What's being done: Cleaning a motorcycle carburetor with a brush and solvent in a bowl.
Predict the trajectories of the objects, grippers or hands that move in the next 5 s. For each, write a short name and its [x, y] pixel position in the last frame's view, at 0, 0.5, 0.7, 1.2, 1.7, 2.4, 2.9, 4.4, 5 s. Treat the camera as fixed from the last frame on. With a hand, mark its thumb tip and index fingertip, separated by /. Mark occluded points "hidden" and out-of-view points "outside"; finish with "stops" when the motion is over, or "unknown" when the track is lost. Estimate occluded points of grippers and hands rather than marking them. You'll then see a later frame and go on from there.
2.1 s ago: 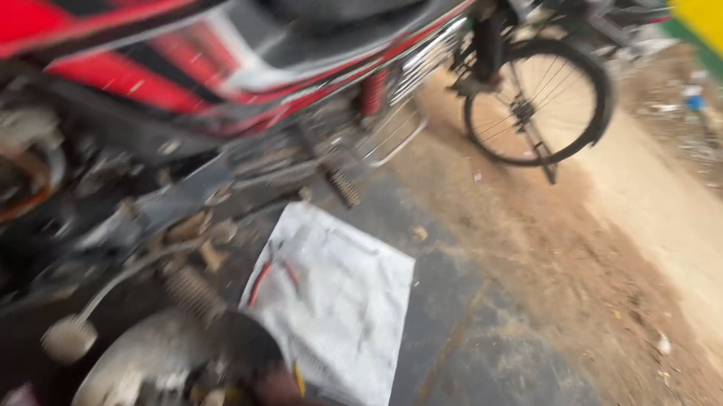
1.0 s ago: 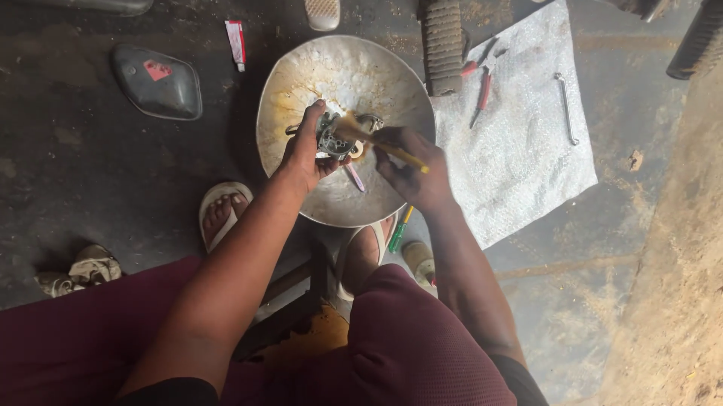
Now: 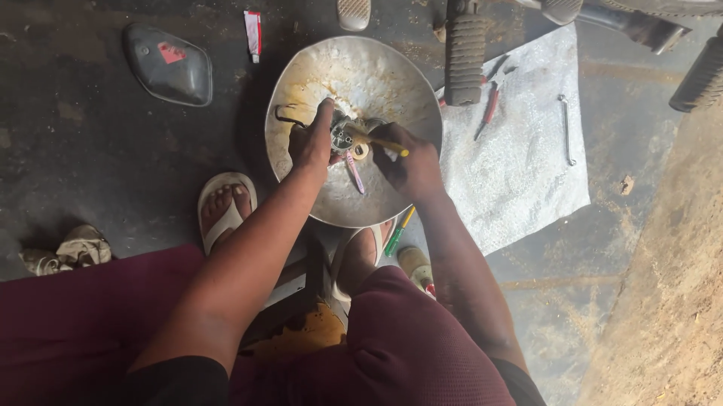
grey metal carburetor: [341, 135] [341, 131] [340, 127] [345, 128] [332, 123] [344, 124] [347, 128] [340, 138] [340, 126]
yellow-handled paintbrush: [377, 141] [373, 150] [378, 144] [374, 150] [383, 149] [377, 158] [372, 143] [378, 139] [371, 149]
left hand: [331, 99]/[326, 129] [331, 100]/[309, 126] [332, 98]/[316, 119] [330, 100]/[318, 118] [312, 88]/[320, 107] [319, 94]/[348, 118] [322, 102]/[350, 121] [325, 107]/[340, 128] [312, 102]/[345, 118]

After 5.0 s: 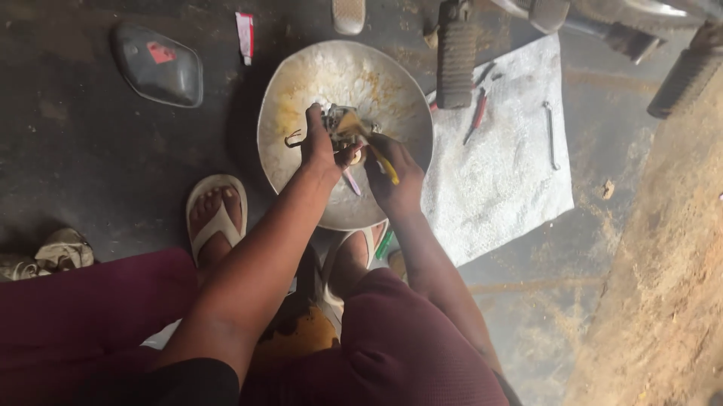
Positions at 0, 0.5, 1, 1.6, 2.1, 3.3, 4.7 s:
grey metal carburetor: [340, 125] [332, 117] [336, 125] [341, 131] [337, 131] [335, 145] [334, 146]
yellow-handled paintbrush: [373, 150] [403, 133] [402, 150] [377, 151] [381, 147] [363, 148] [379, 157]
left hand: [313, 100]/[345, 118] [314, 90]/[325, 107] [317, 111]/[318, 91] [323, 108]/[335, 115] [325, 110]/[333, 111] [310, 111]/[340, 123] [321, 107]/[326, 118]
right hand: [365, 153]/[370, 137] [388, 142]/[396, 130] [391, 157]/[395, 145] [380, 158]/[385, 144] [376, 163]/[381, 144] [360, 156]/[366, 138] [354, 154]/[351, 136]

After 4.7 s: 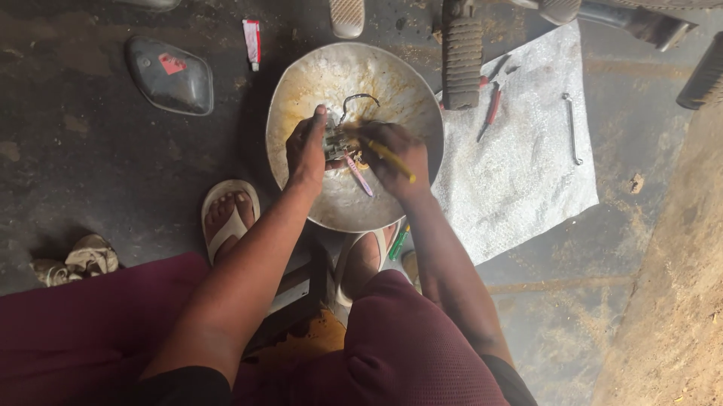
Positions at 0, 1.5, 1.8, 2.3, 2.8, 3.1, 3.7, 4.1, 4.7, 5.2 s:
grey metal carburetor: [338, 143] [327, 128] [335, 133] [330, 139] [326, 132] [320, 124] [323, 151] [323, 159] stops
yellow-handled paintbrush: [382, 152] [411, 154] [400, 155] [380, 170] [381, 162] [371, 141] [375, 148] [376, 145] [386, 146] [382, 142]
left hand: [322, 104]/[329, 115] [304, 92]/[342, 112] [318, 101]/[346, 115] [319, 114]/[342, 121] [312, 111]/[334, 118] [302, 93]/[327, 100] [307, 103]/[325, 122] [314, 111]/[325, 133] [323, 118]/[337, 139] [317, 112]/[331, 130]
right hand: [356, 150]/[352, 133] [380, 151]/[383, 136] [370, 154]/[370, 139] [366, 163]/[361, 149] [362, 159]/[361, 141] [359, 144]/[363, 131] [349, 156]/[351, 140] [358, 153]/[356, 134] [360, 157]/[360, 140] [364, 151]/[365, 133]

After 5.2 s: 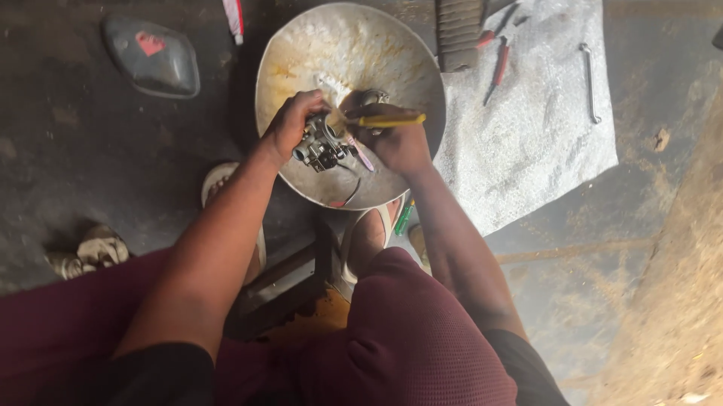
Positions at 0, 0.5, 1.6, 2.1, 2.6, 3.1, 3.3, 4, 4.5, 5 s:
grey metal carburetor: [323, 142] [305, 126] [321, 119] [328, 116] [315, 92] [344, 88] [351, 94] [340, 103] [357, 130] [312, 117]
yellow-handled paintbrush: [378, 121] [417, 118] stops
blue and pink toothbrush: [363, 158] [345, 138] [385, 143] [381, 138] [377, 157] [422, 118] [414, 118] [420, 121] [420, 139] [381, 135]
left hand: [312, 94]/[329, 112] [249, 76]/[309, 95] [303, 90]/[318, 95] [321, 90]/[335, 92] [297, 68]/[312, 60] [324, 61]/[337, 48] [333, 67]/[345, 56] [327, 75]/[334, 69] [356, 100]/[358, 96] [299, 82]/[309, 80]
right hand: [362, 132]/[361, 112] [353, 164]/[355, 146] [372, 166]/[374, 160] [360, 161]/[369, 167] [358, 176]/[363, 176] [382, 152]/[383, 138] [385, 155]/[388, 145] [392, 147]/[393, 136] [398, 158]/[398, 153] [378, 156]/[377, 145]

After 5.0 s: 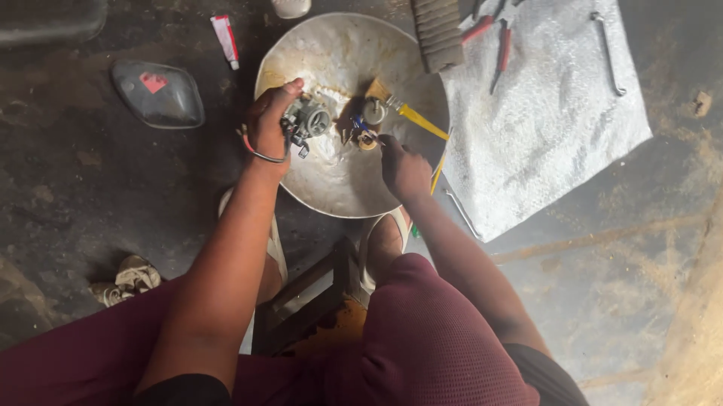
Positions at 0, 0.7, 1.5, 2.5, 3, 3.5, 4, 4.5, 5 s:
grey metal carburetor: [307, 120] [316, 131] [322, 131] [335, 117] [311, 107] [321, 111] [301, 104] [329, 101] [332, 116]
blue and pink toothbrush: [368, 133] [351, 151] [360, 149] [381, 133] [381, 141] [364, 146] [377, 134] [353, 129] [366, 132]
left hand: [289, 87]/[300, 82] [305, 102]/[311, 99] [312, 107]/[319, 103] [332, 140]/[334, 96] [307, 111]/[305, 84] [338, 125]/[325, 91] [305, 104]/[298, 79] [291, 83]/[320, 65] [301, 88]/[340, 80]
right hand: [383, 150]/[381, 138] [379, 165]/[372, 151] [381, 172]/[375, 160] [393, 144]/[394, 139] [401, 159]/[401, 154] [380, 151]/[380, 150] [391, 147]/[395, 145] stops

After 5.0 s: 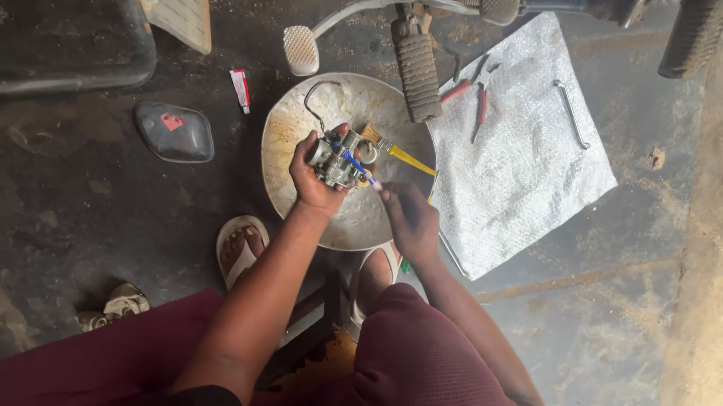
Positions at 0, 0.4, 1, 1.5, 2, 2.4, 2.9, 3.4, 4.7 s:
grey metal carburetor: [336, 159] [340, 161] [305, 140] [318, 143] [342, 156] [337, 144] [326, 139] [316, 147] [319, 128]
blue and pink toothbrush: [365, 173] [368, 148] [356, 165] [369, 172] [365, 178] [366, 180] [367, 174] [381, 161] [343, 171]
left hand: [310, 135]/[344, 129] [308, 140]/[347, 136] [274, 121]/[311, 119] [298, 115]/[321, 121] [335, 129]/[346, 139] [327, 120]/[338, 124] [311, 115]/[323, 125] [290, 118]/[304, 118] [294, 124]/[329, 107]
right hand: [385, 190]/[387, 182] [388, 180]/[388, 175] [372, 182]/[372, 175] [402, 190]/[401, 183] [389, 197]/[386, 190] [380, 195]/[385, 195] [380, 190]/[382, 187] [390, 185]/[392, 176] [362, 204]/[361, 184]

